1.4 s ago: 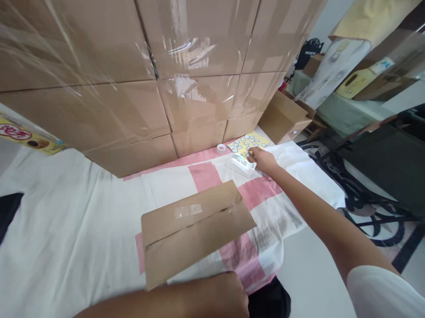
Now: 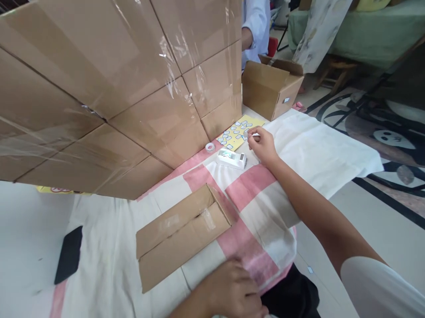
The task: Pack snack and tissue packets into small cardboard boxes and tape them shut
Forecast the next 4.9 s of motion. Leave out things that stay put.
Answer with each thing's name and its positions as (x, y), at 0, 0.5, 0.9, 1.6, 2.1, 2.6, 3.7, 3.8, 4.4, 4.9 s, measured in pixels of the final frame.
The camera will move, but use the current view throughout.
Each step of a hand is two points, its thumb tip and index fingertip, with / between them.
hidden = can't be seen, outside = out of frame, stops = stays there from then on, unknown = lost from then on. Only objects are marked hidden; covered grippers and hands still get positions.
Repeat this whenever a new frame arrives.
blue-edged white label: (255, 135) (225, 168) (223, 213) (222, 209) (222, 208) (223, 213) (224, 224) (224, 225) (223, 227) hidden
left hand: (266, 312)/(247, 307) (172, 268)/(160, 258) (177, 256)/(165, 230) (178, 258)/(163, 231) (178, 258)/(163, 231) (170, 266)/(155, 235) (170, 269)/(158, 239) (168, 272)/(155, 244) (169, 269)/(158, 239) (173, 264)/(163, 235)
right hand: (246, 135)/(248, 138) (228, 172)/(232, 176) (226, 212)/(233, 217) (230, 220)/(230, 218) (227, 210)/(227, 215) (222, 215)/(209, 196) (225, 233)/(216, 208) (223, 231)/(216, 207) (222, 229)/(212, 204) (213, 272)/(195, 232)

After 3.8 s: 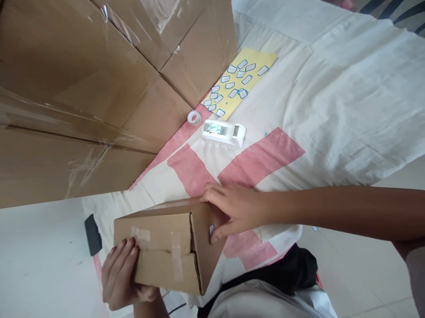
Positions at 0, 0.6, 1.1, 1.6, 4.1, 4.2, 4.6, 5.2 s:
small taped cardboard box: (171, 246) (173, 240) (173, 228) outside hidden hidden hidden hidden
small cardboard box with tabbed flaps: hidden hidden hidden hidden outside outside outside (123, 306)
yellow snack box: (16, 204) (16, 204) (16, 204) (16, 204) hidden hidden hidden outside
left hand: (151, 282)/(139, 249) (153, 279)/(138, 248) (155, 275)/(139, 248) (152, 256)/(153, 250) unknown
right hand: (210, 240)/(202, 206) (211, 234)/(198, 201) (199, 287)/(170, 252) unknown

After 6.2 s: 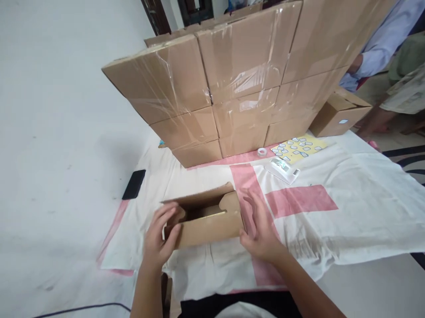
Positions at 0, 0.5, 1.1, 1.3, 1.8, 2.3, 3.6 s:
small cardboard box with tabbed flaps: (203, 218) (205, 210) stops
left hand: (180, 225)/(178, 208) (206, 233)/(200, 203) (202, 225)/(203, 204) (202, 225)/(203, 203) (202, 225)/(203, 203) (203, 225)/(204, 201) (199, 225)/(202, 202)
right hand: (240, 226)/(246, 190) (277, 180)/(270, 175) (284, 162)/(292, 170) (280, 162)/(291, 169) (283, 163)/(290, 170) (287, 164)/(296, 172) (291, 172)/(290, 170)

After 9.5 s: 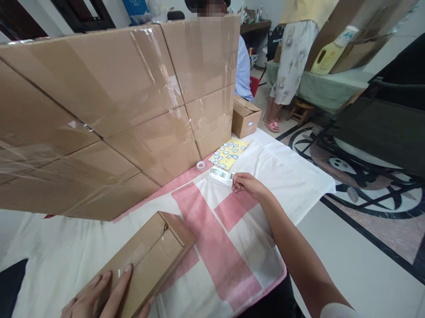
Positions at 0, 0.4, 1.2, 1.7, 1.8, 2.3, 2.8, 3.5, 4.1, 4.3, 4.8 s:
small cardboard box with tabbed flaps: hidden hidden (177, 239) (191, 237) (191, 234) (189, 238) (191, 236) (168, 235) (154, 243) (155, 240) (165, 237)
strip of clear tape: (233, 183) (234, 183) (186, 215) (168, 210) (168, 208) (171, 205) (176, 203) hidden hidden hidden hidden
right hand: (232, 179)/(235, 183) (233, 180)/(239, 183) (189, 231)/(177, 208) (165, 220)/(159, 197) (166, 219)/(158, 199) (169, 216)/(168, 191) (238, 168)/(242, 161) (230, 151)/(227, 148) (228, 152)/(225, 151) (230, 148)/(229, 147) (219, 171)/(221, 173)

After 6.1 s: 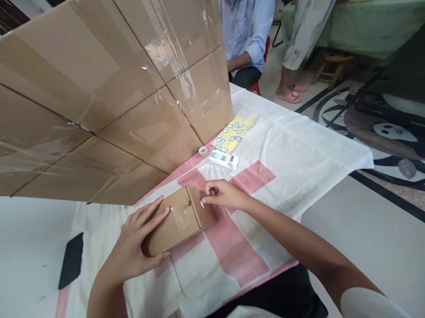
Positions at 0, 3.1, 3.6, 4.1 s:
small open cardboard box: hidden hidden (66, 165) outside
red snack packet: (77, 198) (77, 198) (76, 188) hidden
left hand: (167, 245)/(168, 209) (102, 257)/(101, 243) (83, 190)/(86, 186) unknown
right hand: (201, 204)/(209, 198) (115, 201)/(116, 201) (63, 184)/(67, 174) outside

